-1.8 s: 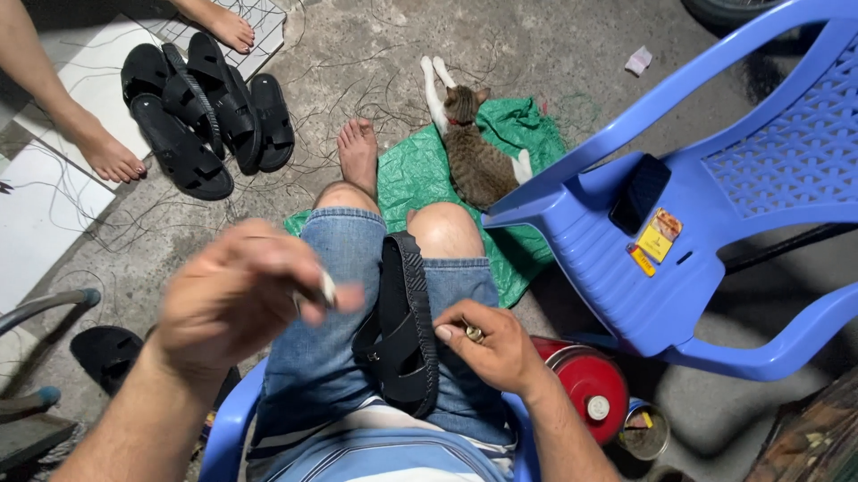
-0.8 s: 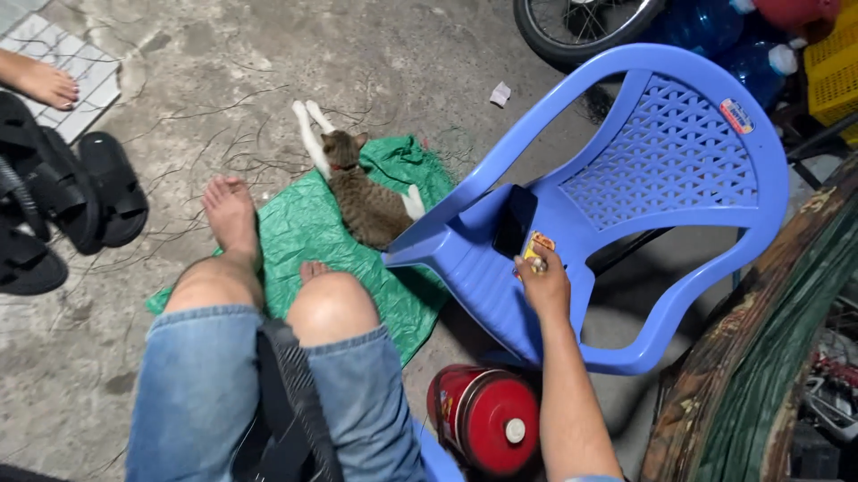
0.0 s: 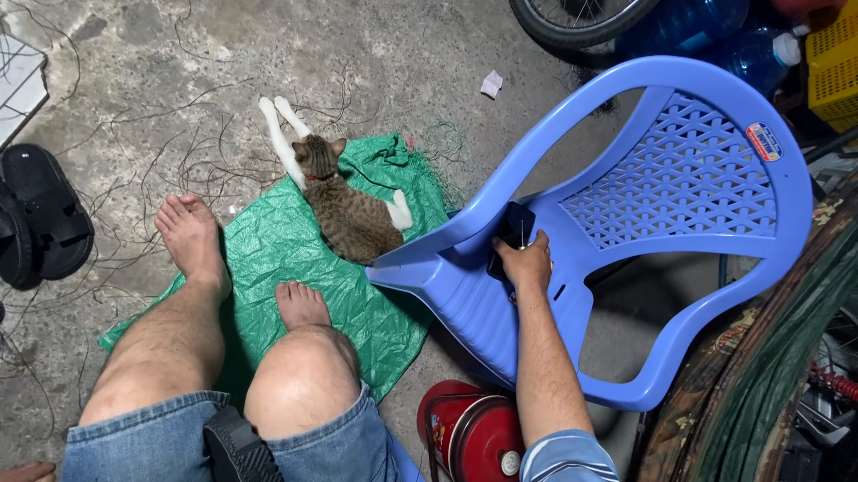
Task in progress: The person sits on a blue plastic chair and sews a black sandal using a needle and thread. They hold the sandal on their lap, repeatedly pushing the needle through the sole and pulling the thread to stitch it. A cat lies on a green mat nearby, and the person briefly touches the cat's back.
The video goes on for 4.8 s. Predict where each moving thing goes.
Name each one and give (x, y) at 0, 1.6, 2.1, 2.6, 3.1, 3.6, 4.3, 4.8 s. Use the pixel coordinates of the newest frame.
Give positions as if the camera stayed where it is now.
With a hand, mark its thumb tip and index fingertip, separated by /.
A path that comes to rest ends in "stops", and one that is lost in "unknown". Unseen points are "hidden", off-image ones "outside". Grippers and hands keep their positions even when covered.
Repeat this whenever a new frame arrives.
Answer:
black sandal: (241, 453) (207, 403) (256, 393) (232, 402) (314, 447) (295, 451) (288, 458) (294, 451)
brass-handled sewing awl: (524, 245) hidden hidden hidden outside outside outside outside
left hand: (199, 214)/(179, 196) (129, 417)/(158, 383) (206, 368)/(245, 392) (233, 453)/(233, 408) outside outside outside outside
right hand: (495, 241)/(542, 233) outside outside outside outside outside outside outside

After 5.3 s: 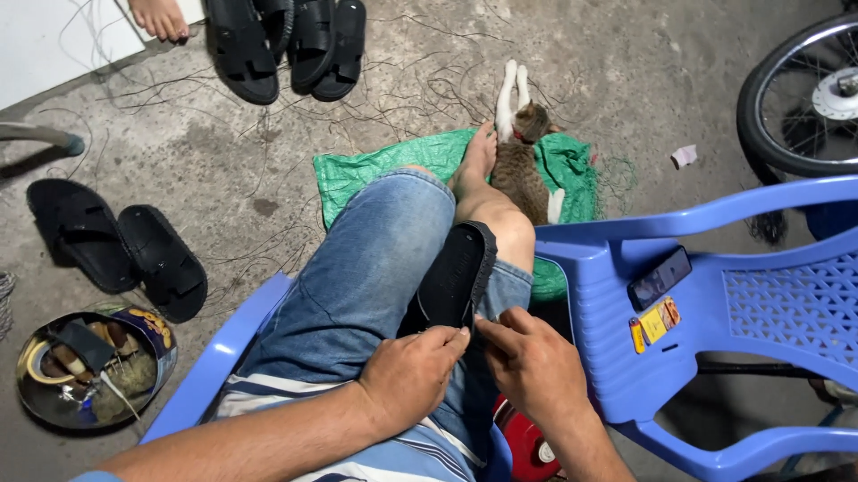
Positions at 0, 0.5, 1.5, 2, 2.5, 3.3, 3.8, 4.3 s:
black sandal: (449, 288) (450, 286) (454, 290) (449, 286) (449, 307) (463, 304) (465, 304) (471, 314)
brass-handled sewing awl: (479, 323) (473, 323) (482, 332) (475, 323) (479, 329) (487, 332) (531, 354) (516, 360)
left hand: (445, 361)/(468, 330) (446, 361)/(469, 331) (445, 367)/(470, 334) (442, 365)/(466, 326) (398, 318)/(400, 317) (444, 320)/(502, 311) (481, 347)/(497, 319) (464, 339)/(478, 332)
right hand: (489, 343)/(478, 318) (476, 338)/(474, 321) (498, 362)/(481, 321) (483, 339)/(477, 315) (491, 356)/(480, 323) (486, 355)/(481, 325) (544, 377)/(519, 334) (489, 351)/(484, 362)

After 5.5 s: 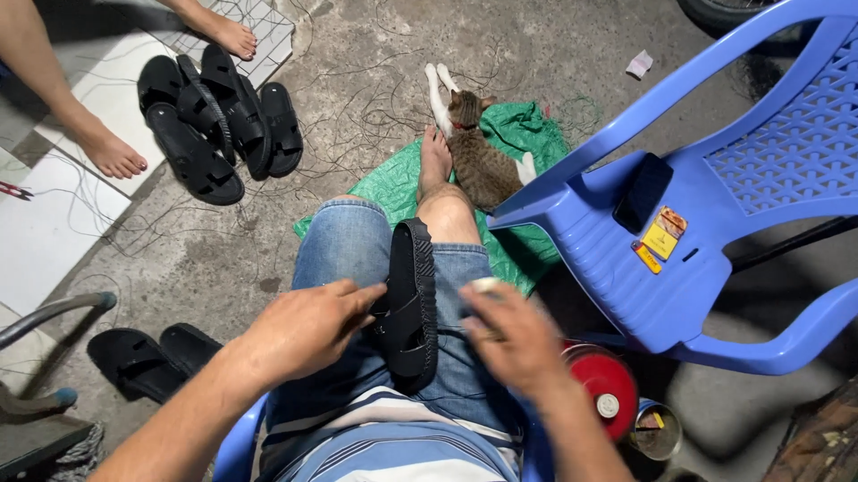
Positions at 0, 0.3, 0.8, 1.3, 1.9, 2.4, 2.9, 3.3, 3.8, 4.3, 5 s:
brass-handled sewing awl: (483, 319) (467, 319) (470, 316) (490, 296) (441, 312) (416, 312) (416, 311) (422, 311) (468, 309) (465, 321) (621, 298)
left hand: (367, 321)/(375, 304) (351, 307)/(358, 317) (392, 305)/(406, 284) (311, 264)/(320, 276) (401, 335)/(395, 305) (416, 327)/(404, 322) (385, 312)/(399, 310) (391, 313)/(409, 296) (435, 333)/(436, 297) (413, 329)/(414, 321) (387, 333)/(402, 309)
right hand: (471, 323)/(467, 300) (441, 318)/(442, 317) (440, 312)/(438, 311) (476, 309)/(465, 277) (455, 325)/(424, 306) (427, 325)/(420, 307) (423, 325)/(416, 302) (430, 329)/(418, 302) (492, 328)/(451, 294) (438, 323)/(447, 330) (603, 285)/(614, 256)

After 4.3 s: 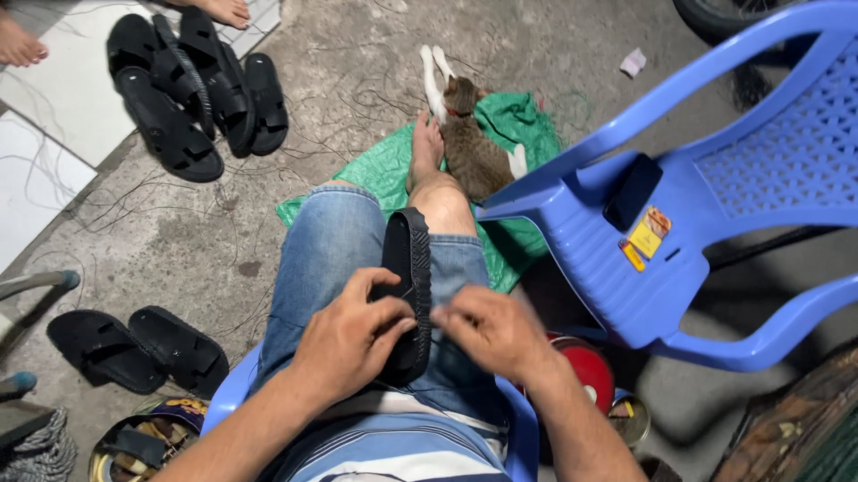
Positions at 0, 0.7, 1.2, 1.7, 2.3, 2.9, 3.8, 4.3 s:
black sandal: (405, 297) (403, 303) (399, 297) (402, 299) (397, 302) (401, 296) (393, 274) (396, 295)
brass-handled sewing awl: (463, 319) (617, 301) (466, 298) (469, 310) (479, 311) (443, 305) (422, 301) (423, 304)
left hand: (410, 325)/(411, 318) (383, 329)/(399, 305) (340, 244)/(361, 258) (382, 291)/(405, 270) (387, 321)/(393, 288) (396, 312)/(394, 300) (419, 322)/(420, 310) (358, 311)/(368, 313)
right hand: (436, 320)/(444, 327) (600, 287)/(612, 259) (434, 291)/(429, 287) (439, 302)/(434, 298) (491, 319)/(467, 296) (456, 312)/(429, 297) (430, 307)/(423, 294) (433, 321)/(421, 300)

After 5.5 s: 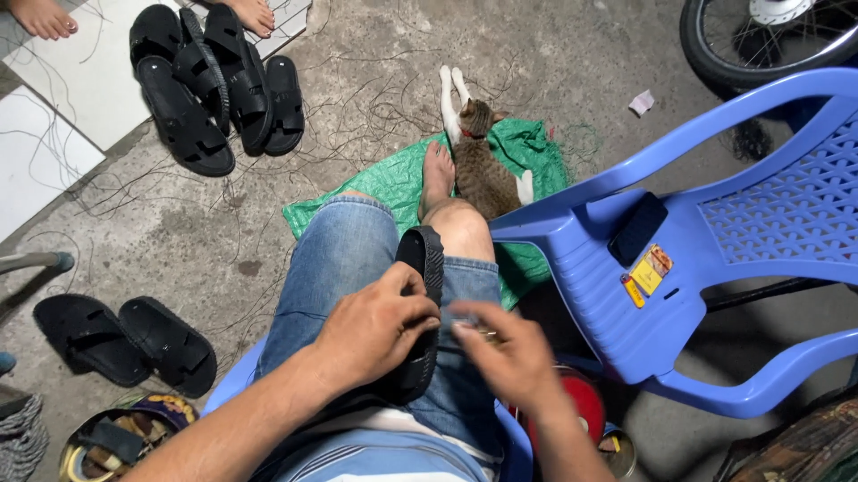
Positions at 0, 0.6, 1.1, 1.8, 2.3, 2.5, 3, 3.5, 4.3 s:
brass-handled sewing awl: (483, 331) (476, 331) (469, 331) (483, 324) (518, 301) (449, 324) (449, 320) (430, 317) (434, 317)
left hand: (435, 321)/(435, 315) (411, 344)/(422, 337) (375, 318)/(391, 303) (396, 308)/(415, 295) (294, 257)/(280, 271) (400, 329)/(409, 297) (414, 330)/(407, 316) (421, 331)/(418, 319) (399, 312)/(416, 294)
right hand: (458, 332)/(456, 308) (544, 309)/(545, 321) (464, 333)/(465, 307) (448, 315)/(443, 308) (511, 314)/(491, 284) (469, 344)/(438, 317) (463, 335)/(433, 310) (435, 331)/(434, 316) (438, 334)/(433, 309)

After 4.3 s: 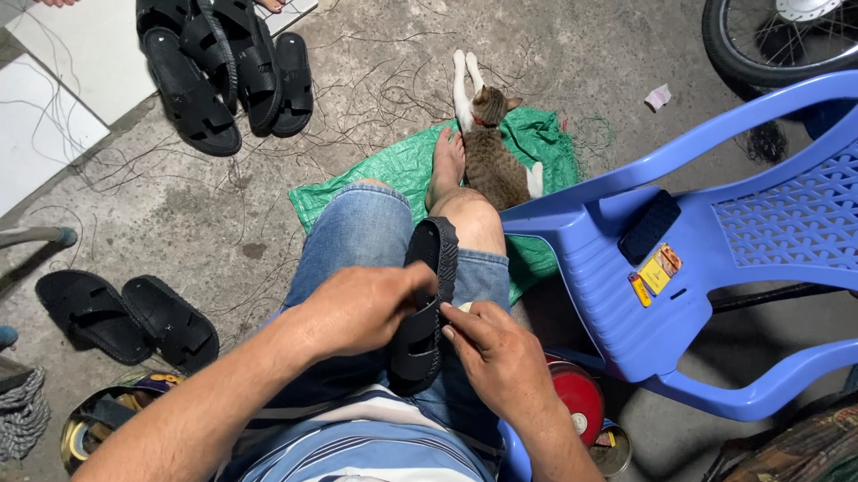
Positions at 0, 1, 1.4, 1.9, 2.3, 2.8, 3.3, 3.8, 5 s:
brass-handled sewing awl: (445, 315) (487, 317) (699, 332) (482, 317) (487, 314) (497, 337) (466, 319) (462, 313) (452, 319)
left hand: (410, 309)/(428, 291) (430, 331)/(434, 324) (421, 332)/(425, 327) (389, 307)/(384, 310) (412, 304)/(420, 283) (378, 279)/(395, 260) (413, 316)/(419, 294) (424, 317)/(420, 310) (375, 321)/(377, 324)
right hand: (448, 333)/(444, 307) (463, 313)/(477, 326) (762, 297)/(738, 299) (461, 317)/(458, 310) (461, 315)/(457, 308) (470, 339)/(465, 334) (484, 334)/(454, 310) (474, 330)/(450, 303) (460, 331)/(448, 310)

